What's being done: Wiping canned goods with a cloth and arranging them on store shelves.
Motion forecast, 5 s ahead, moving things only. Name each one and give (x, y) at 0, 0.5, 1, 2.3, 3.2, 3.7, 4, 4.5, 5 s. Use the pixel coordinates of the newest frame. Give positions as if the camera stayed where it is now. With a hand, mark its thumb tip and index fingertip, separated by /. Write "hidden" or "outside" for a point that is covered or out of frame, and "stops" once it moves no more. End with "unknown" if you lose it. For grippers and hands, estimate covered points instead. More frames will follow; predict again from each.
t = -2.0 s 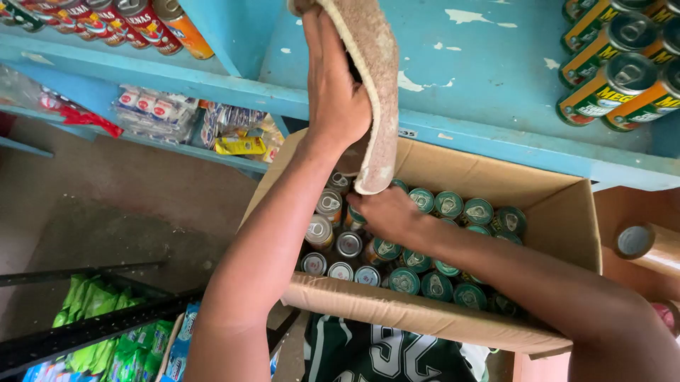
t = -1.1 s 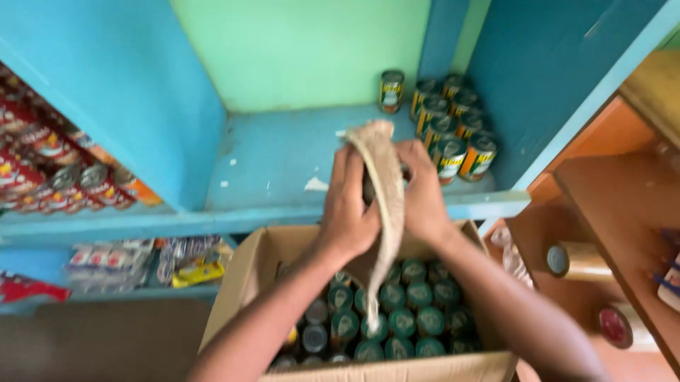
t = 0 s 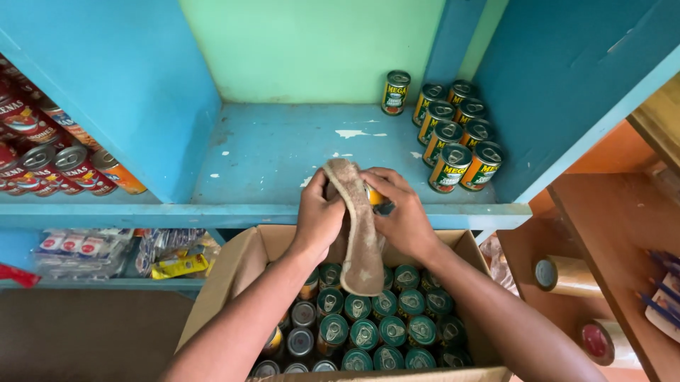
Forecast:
green and orange Mega sardine can: (374, 196) (379, 202) hidden (377, 190) (387, 185) stops
left hand: (355, 185)/(353, 174) (375, 214)/(365, 182) (368, 205)/(359, 185) (349, 185)/(350, 173) (359, 203)/(358, 200) (358, 207)/(361, 203) (353, 205)/(357, 199) (356, 207)/(359, 198) (362, 199)/(368, 199)
right hand: (355, 212)/(360, 175) (356, 220)/(360, 174) (352, 217)/(360, 177) (361, 203)/(370, 168) (372, 199)/(377, 164) (375, 197)/(377, 165) (373, 202)/(375, 167) (373, 204)/(374, 168) (366, 202)/(374, 171)

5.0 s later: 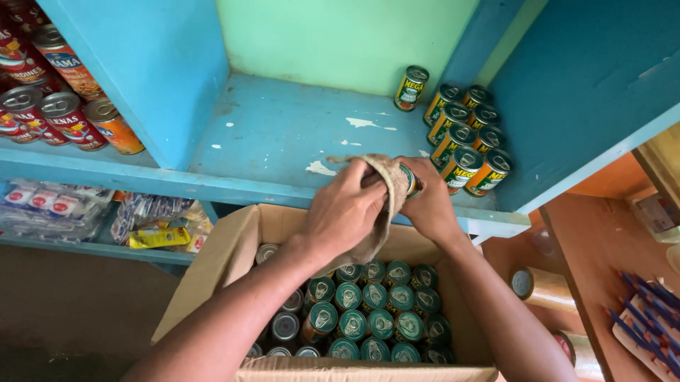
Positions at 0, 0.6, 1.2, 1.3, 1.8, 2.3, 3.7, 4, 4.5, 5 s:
brown star-patterned cloth: (382, 207) (364, 214) (399, 210) (395, 221) (384, 220) (382, 221) (364, 187) (395, 218) (338, 199) (367, 223)
green and orange Mega sardine can: (407, 180) (393, 192) (406, 177) (402, 180) (400, 177) (400, 183) (403, 163) (398, 167) (389, 174) (384, 200)
left hand: (382, 190)/(385, 191) (385, 175)/(376, 172) (410, 213)/(404, 195) (408, 212)/(399, 194) (387, 183)/(385, 182) (376, 176)/(380, 175) (362, 154)/(356, 121) (398, 202)/(397, 173) (322, 146)/(333, 131) (357, 158)/(370, 160)
right hand: (380, 194)/(393, 163) (367, 215)/(387, 197) (382, 198)/(397, 164) (381, 200)/(393, 166) (393, 188)/(400, 162) (384, 187)/(389, 163) (395, 187)/(424, 144) (378, 205)/(400, 168) (383, 196)/(419, 165) (362, 215)/(384, 183)

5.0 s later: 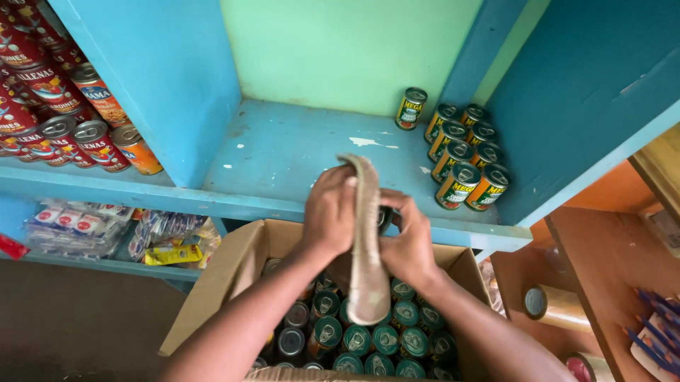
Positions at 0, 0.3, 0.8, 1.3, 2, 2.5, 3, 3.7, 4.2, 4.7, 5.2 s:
brown star-patterned cloth: (365, 239) (348, 238) (355, 237) (348, 232) (349, 227) (352, 231) (355, 245) (348, 234) (352, 245) (340, 236) (336, 239)
green and orange Mega sardine can: (382, 218) (378, 213) (378, 219) (380, 207) (372, 209) (369, 217) (373, 218) (362, 217) (372, 220) (363, 208) (358, 219)
left hand: (354, 178)/(368, 179) (347, 179)/(353, 174) (354, 183)/(358, 183) (340, 162)/(368, 190) (346, 176)/(348, 182) (347, 176)/(342, 181) (360, 185)/(354, 192) (340, 172)/(340, 175) (357, 183)/(357, 187) (342, 168)/(339, 190) (338, 166)/(348, 188)
right hand: (362, 232)/(381, 201) (361, 232)/(385, 195) (366, 237)/(380, 202) (367, 224)/(390, 191) (359, 235)/(372, 186) (370, 230)/(362, 198) (362, 232)/(364, 198) (363, 232)/(360, 197) (366, 231)/(360, 199) (352, 233)/(371, 187) (352, 236)/(363, 206)

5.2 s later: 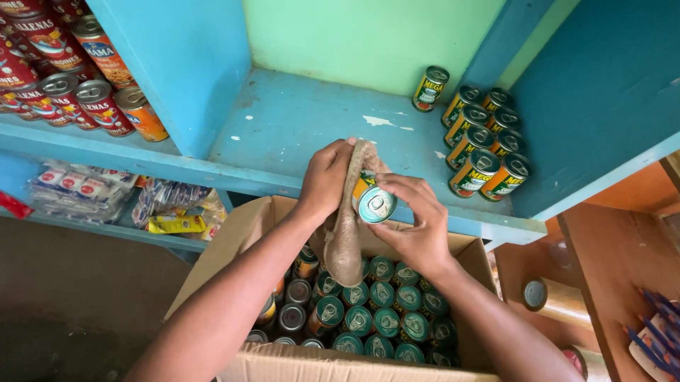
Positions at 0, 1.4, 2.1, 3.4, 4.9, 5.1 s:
brown star-patterned cloth: (346, 218) (348, 220) (359, 209) (362, 190) (365, 210) (365, 208)
green and orange Mega sardine can: (372, 198) (374, 203) (391, 191) (412, 183) (419, 197) (415, 197)
left hand: (354, 140)/(363, 164) (359, 143)/(357, 176) (357, 140)/(366, 157) (375, 151)/(372, 120) (382, 173)/(390, 149) (383, 163)/(395, 149)
right hand: (364, 216)/(380, 186) (360, 223)/(373, 180) (373, 215)/(394, 171) (391, 204)/(419, 162) (395, 234)/(430, 175) (391, 231)/(426, 173)

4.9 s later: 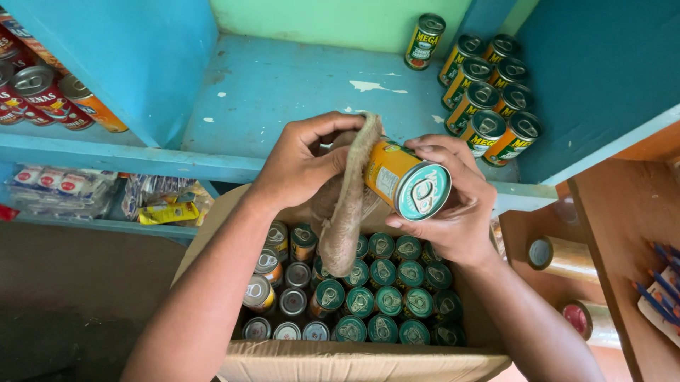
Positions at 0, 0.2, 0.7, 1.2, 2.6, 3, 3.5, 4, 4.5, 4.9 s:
brown star-patterned cloth: (346, 196) (346, 194) (353, 200) (350, 200) (348, 205) (380, 188) (342, 194) (363, 182) (377, 187) (384, 167)
green and orange Mega sardine can: (406, 177) (401, 179) (397, 171) (392, 186) (385, 173) (385, 180) (385, 186) (415, 162) (401, 182) (409, 174)
left hand: (361, 153)/(370, 123) (361, 141)/(375, 122) (352, 127)/(376, 141) (353, 130)/(378, 149) (351, 134)/(372, 129) (406, 185)/(397, 166) (338, 117)/(344, 119) (386, 154)/(374, 132) (396, 162)/(417, 160) (400, 176)/(390, 175)
right hand: (381, 222)/(417, 151) (376, 219)/(412, 150) (381, 197)/(408, 156) (376, 214)/(388, 198) (365, 196)/(390, 144) (371, 197)/(374, 169) (372, 194)/(372, 161) (394, 186)/(396, 137) (382, 185)/(386, 146) (383, 188)/(386, 151)

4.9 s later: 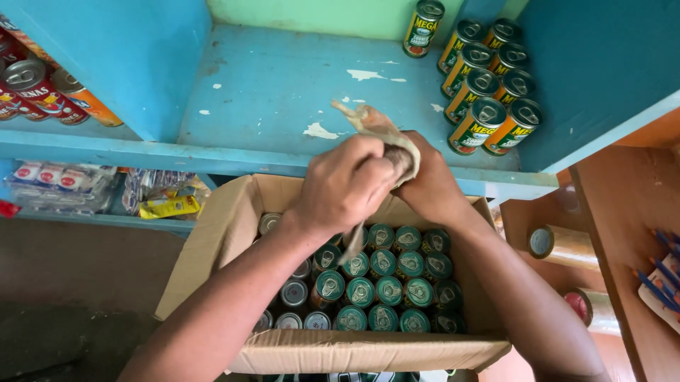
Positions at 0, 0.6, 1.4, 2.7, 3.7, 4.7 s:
brown star-patterned cloth: (385, 159) (407, 134) (372, 209) (355, 201) (349, 193) (377, 212)
green and orange Mega sardine can: (410, 166) (422, 154) (408, 142) (425, 57) (437, 55) (436, 59)
left hand: (401, 168)/(392, 167) (412, 172)/(421, 133) (394, 173)/(391, 154) (350, 155)/(346, 138) (399, 87)/(386, 68) (453, 77)/(416, 55)
right hand: (384, 181)/(386, 143) (390, 155)/(399, 127) (408, 162)/(408, 121) (418, 60)/(452, 29) (358, 150)/(360, 149) (372, 152)/(371, 165)

